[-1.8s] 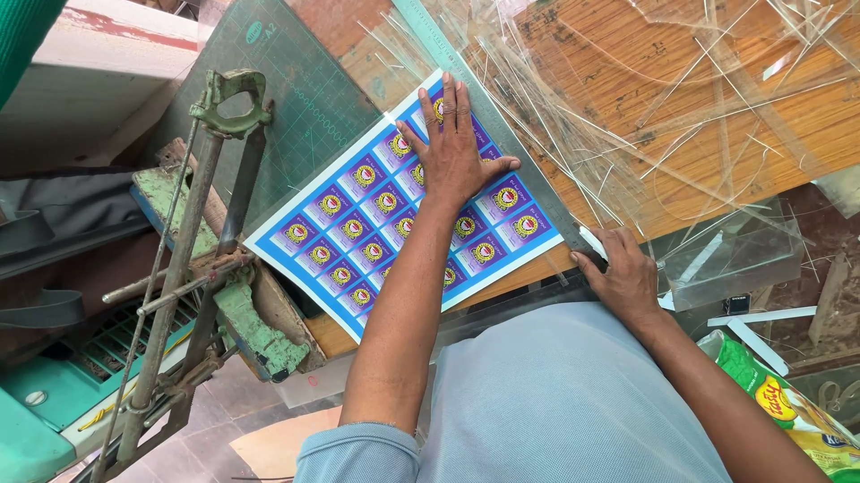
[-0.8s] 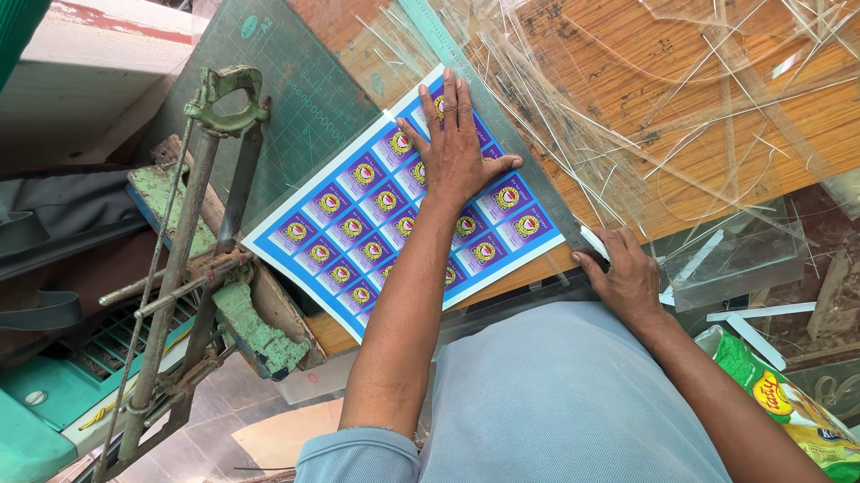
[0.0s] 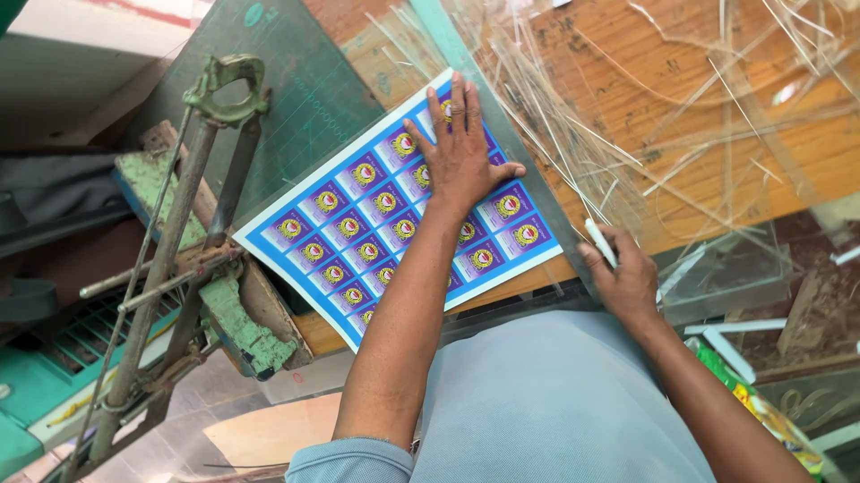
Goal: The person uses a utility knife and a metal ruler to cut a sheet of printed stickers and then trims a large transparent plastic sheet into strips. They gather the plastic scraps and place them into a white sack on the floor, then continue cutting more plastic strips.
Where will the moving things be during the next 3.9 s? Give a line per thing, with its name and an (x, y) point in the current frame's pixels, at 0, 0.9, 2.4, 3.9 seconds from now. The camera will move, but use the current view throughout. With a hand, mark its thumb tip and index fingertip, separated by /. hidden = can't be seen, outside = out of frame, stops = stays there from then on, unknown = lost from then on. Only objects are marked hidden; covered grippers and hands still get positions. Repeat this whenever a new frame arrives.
blue printed sticker sheet: (400, 217) (392, 214) (391, 226) (397, 248)
long metal ruler: (508, 142) (500, 136) (497, 147) (570, 98)
white utility knife: (599, 241) (475, 56) (583, 269) (657, 243)
left hand: (525, 173)/(466, 83) (510, 157)/(456, 75) (512, 180)/(450, 80) (313, 338)/(307, 349)
right hand: (583, 247)/(599, 226) (474, 85)/(471, 49) (589, 290)/(578, 256) (646, 249)/(658, 240)

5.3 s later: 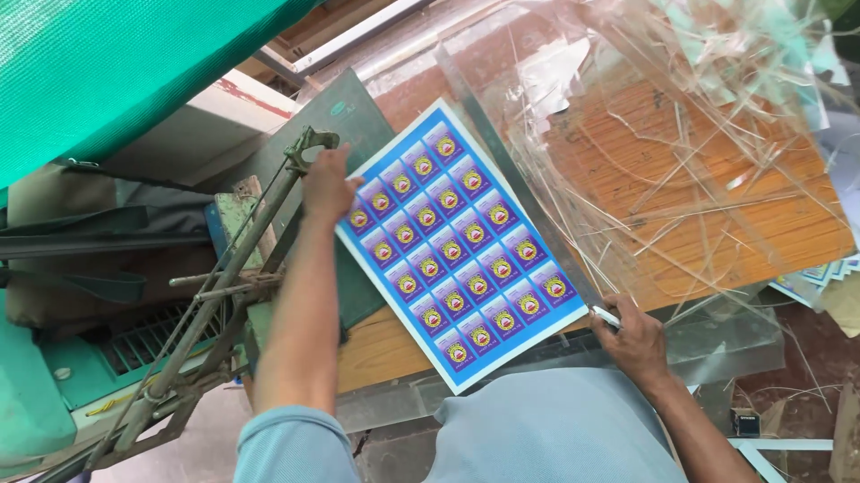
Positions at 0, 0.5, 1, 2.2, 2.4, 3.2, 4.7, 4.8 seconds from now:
long metal ruler: (521, 188) (496, 185) stops
white utility knife: (605, 317) (585, 315) (596, 329) (601, 340) (601, 340) (601, 341) (605, 247) (578, 218)
left hand: (362, 181)/(345, 146) (503, 188)/(471, 133) (512, 199)/(459, 130) (509, 199)/(452, 133) stops
right hand: (592, 314)/(607, 306) (588, 321)/(585, 282) (590, 335)/(593, 300) (588, 330)/(594, 305) (588, 329)/(595, 304) (588, 329)/(594, 304) (602, 259)/(610, 226) (578, 232)/(579, 207)

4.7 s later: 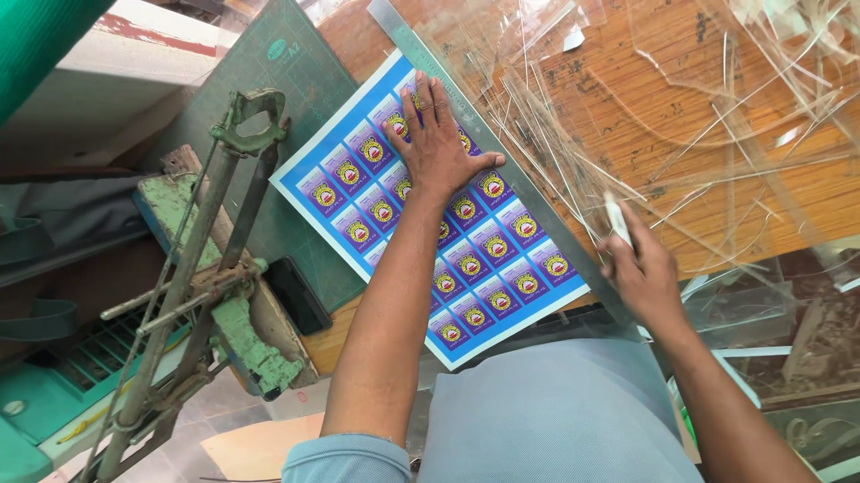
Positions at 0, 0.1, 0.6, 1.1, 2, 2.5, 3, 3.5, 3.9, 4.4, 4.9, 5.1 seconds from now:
blue printed sticker sheet: (433, 217) (433, 217) (407, 214) (399, 209) (407, 205) (412, 204) (412, 213) (421, 216) (433, 245) (284, 243) (522, 172) (522, 170)
long metal ruler: (497, 154) (493, 151) (461, 145) (454, 142) (459, 132) (478, 142) (485, 157) (510, 204) stops
white utility knife: (617, 221) (586, 187) (433, 53) hidden hidden hidden hidden (628, 272) (618, 253) (627, 271) hidden hidden
left hand: (507, 163)/(431, 80) (508, 164)/(432, 80) (494, 166)/(419, 81) (491, 166)/(420, 79) (489, 156)/(418, 70) (489, 155)/(416, 69) (486, 157)/(417, 67) (413, 256)/(351, 264) (373, 297)/(368, 300) (239, 366)/(247, 355) (324, 281)/(285, 292) (320, 266)/(281, 283)
right hand: (613, 236)/(623, 195) (587, 205)/(588, 172) (446, 69)/(437, 38) (426, 69)/(412, 25) (492, 157)/(475, 120) (565, 245)/(546, 213) (620, 332)/(603, 298) (627, 288)/(628, 257) (617, 263)/(624, 229) (614, 269)/(634, 237) (624, 251)/(628, 232) (622, 247)/(631, 234)

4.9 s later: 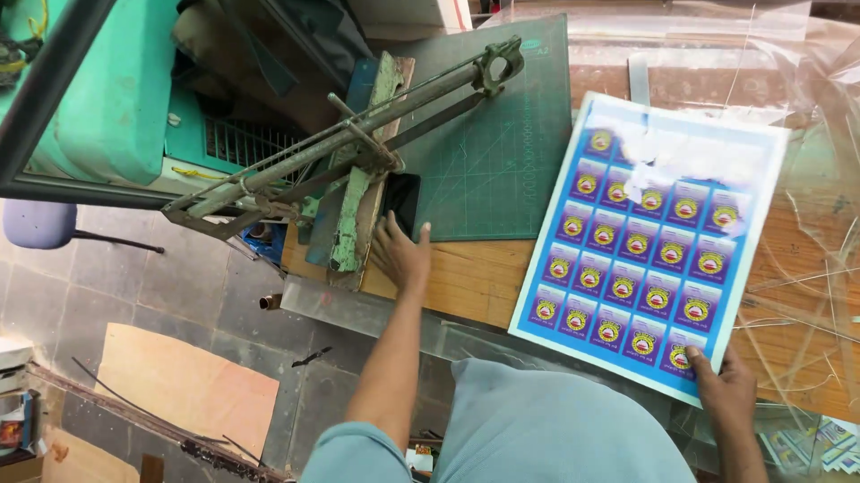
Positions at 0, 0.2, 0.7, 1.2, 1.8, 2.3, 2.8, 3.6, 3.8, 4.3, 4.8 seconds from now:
blue printed sticker sheet: (641, 241) (640, 244) (642, 243) (628, 213) (838, 301) outside outside outside stops
long metal ruler: (640, 81) (640, 81) (640, 81) (640, 81) (640, 81) (640, 81) (640, 81) (649, 186) (662, 172) (549, 171) (517, 174)
white utility knife: hidden hidden hidden hidden hidden (741, 332) (741, 332) (741, 332) (741, 332) (619, 308) (600, 285)
left hand: (426, 225)/(389, 212) (424, 216)/(381, 208) (422, 214)/(379, 210) (482, 273)/(483, 264) (567, 314)/(582, 316) unknown
right hand: (691, 349)/(697, 339) (689, 346)/(697, 343) (691, 349)/(697, 342) (669, 346)/(675, 322) outside outside outside outside (780, 381)/(806, 369) (622, 328)/(632, 333) (596, 296)/(607, 298)

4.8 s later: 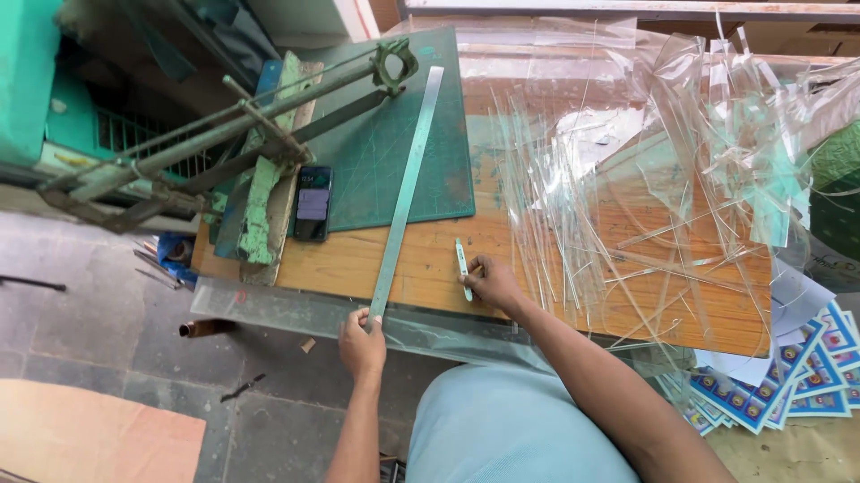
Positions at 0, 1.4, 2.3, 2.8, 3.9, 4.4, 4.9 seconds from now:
long metal ruler: (407, 190) (417, 169) stops
white utility knife: (462, 268) (495, 235) stops
bunch of clear plastic strips: hidden (574, 191) (639, 206) (596, 182) (563, 242) (544, 237) (546, 239)
left hand: (379, 317)/(369, 310) (524, 80)/(512, 78) (519, 121)/(498, 89) (519, 108)/(505, 96) (534, 233)/(505, 223) (530, 213)/(527, 216) (570, 208)/(569, 207)
right hand: (460, 278)/(470, 278) (582, 197)/(582, 193) (669, 200)/(652, 213) (624, 178)/(618, 182) (568, 238)/(602, 220) (551, 223)/(562, 231) (535, 259)/(542, 241)

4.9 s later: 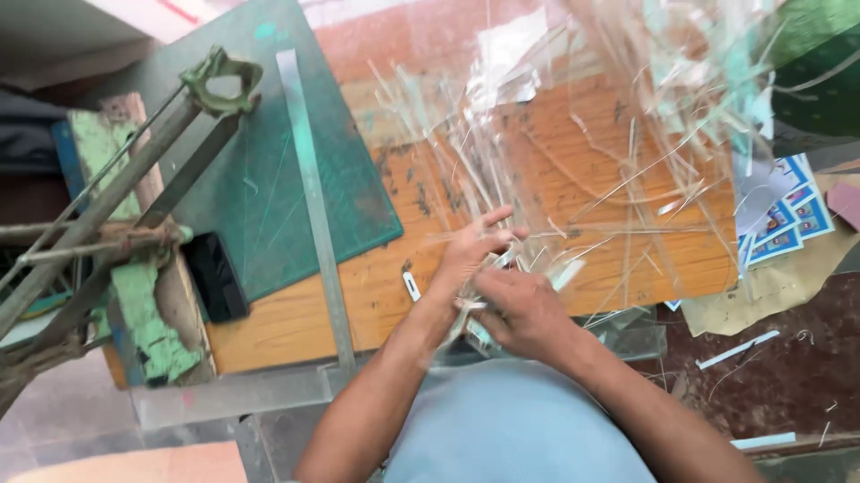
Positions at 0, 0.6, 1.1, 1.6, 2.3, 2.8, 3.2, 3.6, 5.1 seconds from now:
bunch of clear plastic strips: (486, 275) (434, 250) (452, 212) (460, 206) (461, 200) (458, 204) (458, 196) (454, 202) (469, 238)
tangled heap of clear plastic scraps: (692, 74) (692, 74) (692, 74) (694, 37) (704, 24) (706, 19) (703, 23) (705, 17) (520, 216)
left hand: (504, 228)/(503, 205) (451, 243)/(458, 246) (467, 207)/(455, 208) (478, 205)/(468, 204) (477, 201)/(471, 205) (477, 203)/(472, 209) (475, 197)/(468, 203) (473, 203)/(469, 209) (495, 265)/(498, 243)
right hand: (479, 314)/(482, 296) (531, 277)/(531, 251) (737, 76)/(825, 35) (747, 12)/outside (651, 27)/(676, 25) outside outside outside (515, 296)/(503, 266)

